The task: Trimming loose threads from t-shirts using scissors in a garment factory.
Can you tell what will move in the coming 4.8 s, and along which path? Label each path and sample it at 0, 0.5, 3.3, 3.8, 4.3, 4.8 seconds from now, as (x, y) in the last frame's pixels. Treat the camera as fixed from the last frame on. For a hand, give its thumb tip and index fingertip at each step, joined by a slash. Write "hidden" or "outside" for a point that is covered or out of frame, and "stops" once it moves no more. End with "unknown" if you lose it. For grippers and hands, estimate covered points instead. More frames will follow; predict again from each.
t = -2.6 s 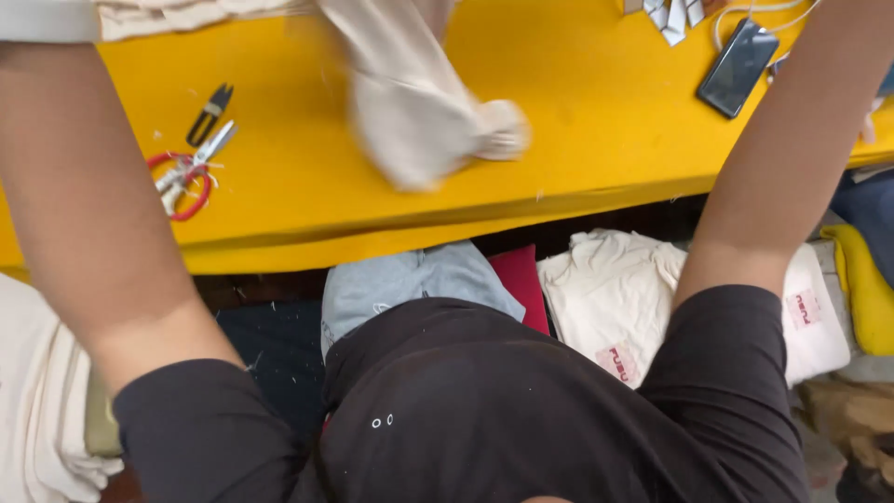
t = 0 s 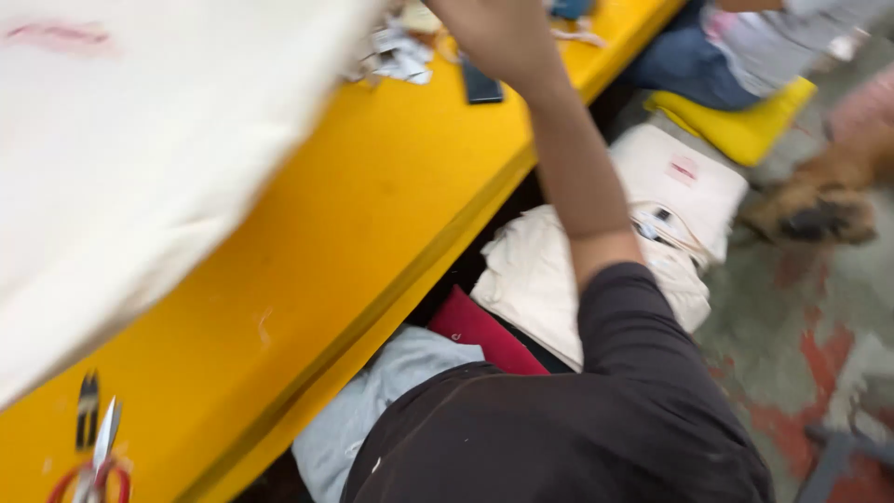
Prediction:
cream FUBU t-shirt: (140, 154) (291, 270) (266, 265) (317, 276) outside outside
left hand: (51, 374)/(37, 363) outside (20, 480)/(35, 461) (127, 330)/(112, 348) outside unknown
right hand: (500, 56)/(508, 56) (496, 211)/(484, 195) (501, 123)/(494, 116) (363, 143)/(383, 138) unknown

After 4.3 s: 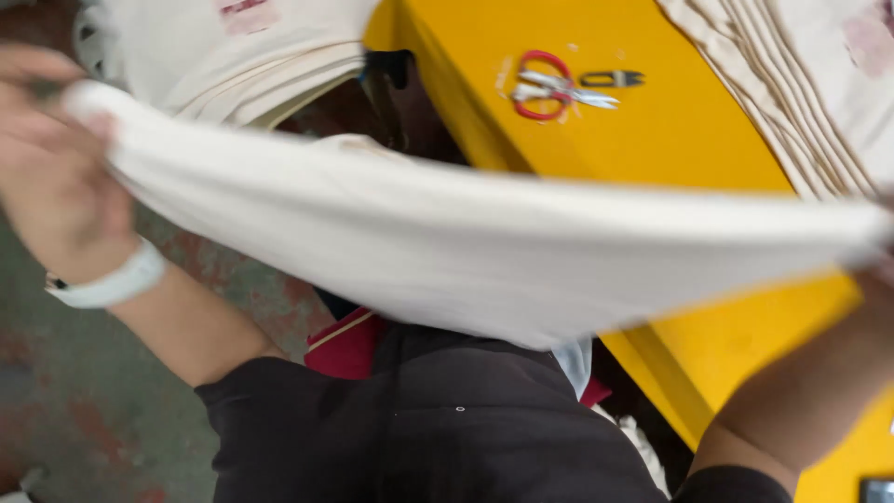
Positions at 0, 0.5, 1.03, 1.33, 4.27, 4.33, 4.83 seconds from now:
cream FUBU t-shirt: (475, 245) outside outside outside outside outside hidden
small piece of bread: hidden hidden hidden hidden (691, 322) (676, 321) (746, 331)

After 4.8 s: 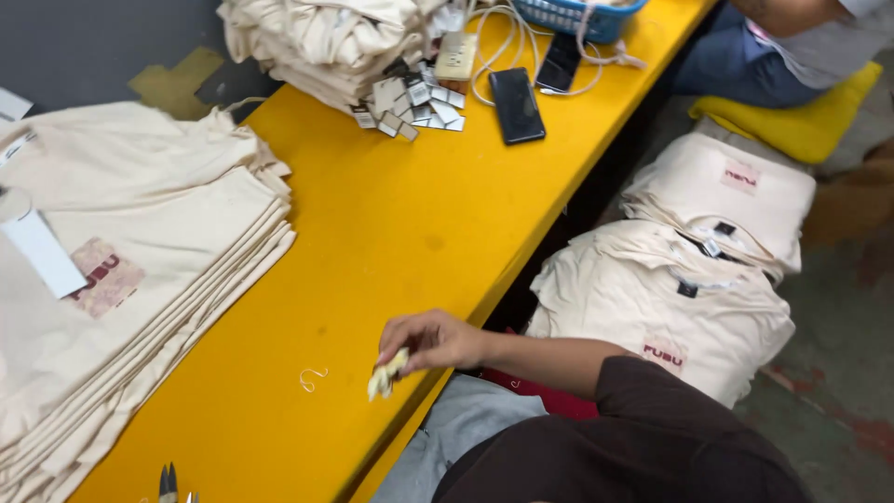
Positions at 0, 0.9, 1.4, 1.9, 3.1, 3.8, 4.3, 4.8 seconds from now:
cream FUBU t-shirt: (664, 314) (664, 314) (664, 314) (664, 314) (664, 314) (673, 315) (651, 323) (277, 284)
small piece of bread: (387, 374) (689, 451) hidden hidden hidden hidden hidden hidden
right hand: (402, 367)/(383, 355) (689, 439)/(690, 411) (697, 456)/(703, 468) (526, 364)/(516, 340) (519, 341)/(510, 313) (570, 326)/(576, 326) (758, 290)/(757, 287) (481, 83)/(511, 104)

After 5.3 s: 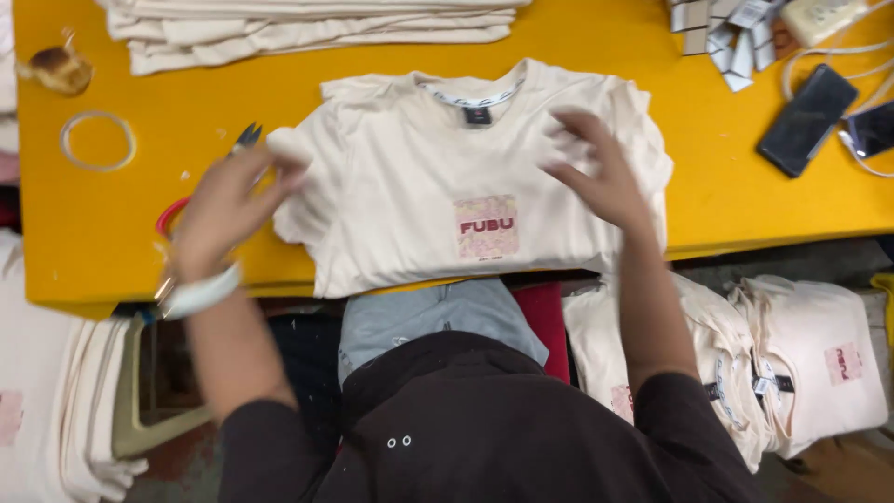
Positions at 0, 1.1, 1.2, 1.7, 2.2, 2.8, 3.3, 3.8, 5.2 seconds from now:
cream FUBU t-shirt: (475, 189) (463, 167) (464, 168) (469, 177) (479, 185) (474, 181) (470, 180) (466, 183) (465, 147)
left hand: (304, 178)/(301, 170) (304, 58)/(328, 82) (295, 57)/(319, 78) (314, 137)/(315, 134) (434, 223)/(402, 198) (350, 149)/(356, 137) (338, 148)/(353, 147) (324, 147)/(348, 116) (564, 67)/(564, 52)
right hand: (543, 165)/(555, 117) (415, 104)/(451, 36) (437, 90)/(460, 30) (602, 129)/(586, 125) (549, 195)/(561, 172) (579, 149)/(582, 145) (585, 148)/(589, 150) (627, 162)/(603, 135) (663, 135)/(666, 150)

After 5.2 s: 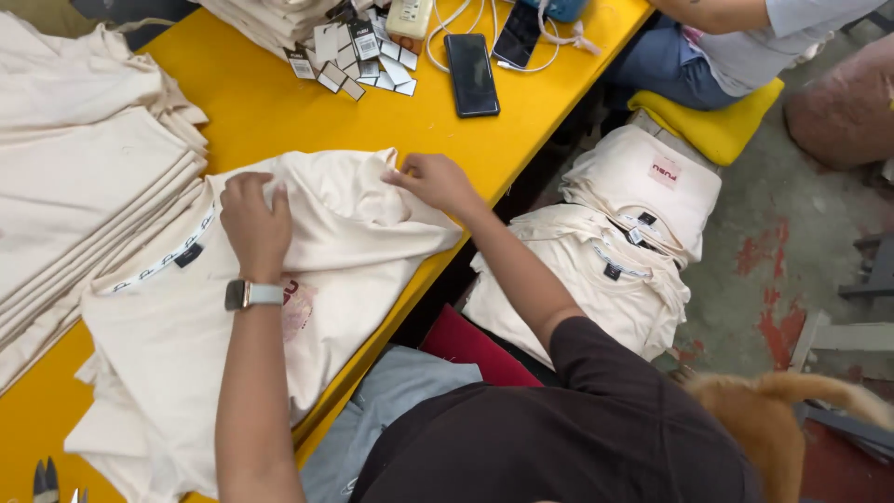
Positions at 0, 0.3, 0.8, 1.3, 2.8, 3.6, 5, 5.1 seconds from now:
cream FUBU t-shirt: (265, 300) (258, 289) (257, 290) (263, 291) (258, 315) (270, 315) (272, 346) (267, 350)
left hand: (280, 188)/(270, 179) (307, 176)/(281, 166) (312, 193)/(294, 174) (326, 191)/(291, 171) (162, 286)/(231, 262) (248, 323)/(225, 304) (264, 353)/(246, 320) (260, 365)/(246, 324)
right hand: (384, 176)/(403, 177) (372, 107)/(375, 102) outside (348, 142)/(372, 127) (297, 195)/(263, 187) (330, 246)/(300, 238) (437, 254)/(435, 267) (437, 249)/(433, 266)

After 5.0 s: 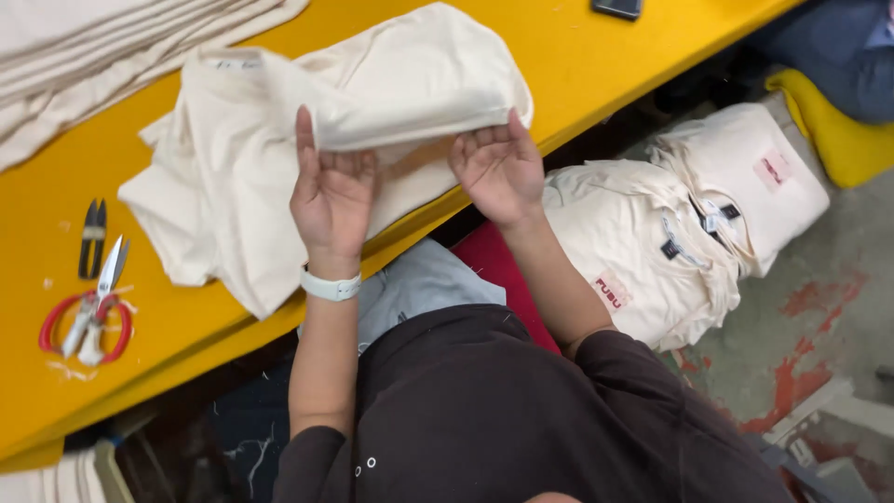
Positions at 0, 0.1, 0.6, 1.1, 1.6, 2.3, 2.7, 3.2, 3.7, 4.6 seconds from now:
cream FUBU t-shirt: (321, 147) (317, 146) (319, 153) (316, 148) (318, 141) (335, 139) (334, 134) (334, 133) (323, 136) (324, 145)
left hand: (311, 152)/(302, 114) (306, 160)/(302, 117) (327, 152)/(304, 136) (394, 130)/(409, 130) (384, 155)/(413, 191) (357, 152)/(349, 124) (332, 157)/(326, 117) (320, 133)/(274, 96) (303, 137)/(284, 102) (310, 159)/(267, 107)
right hand: (513, 118)/(508, 127) (517, 109)/(509, 120) (497, 118)/(492, 137) (475, 134)/(439, 121) (493, 117)/(488, 127) (516, 125)/(499, 113) (502, 133)/(493, 127) (524, 94)/(507, 94) (500, 109)/(475, 98) (494, 96)/(450, 93)

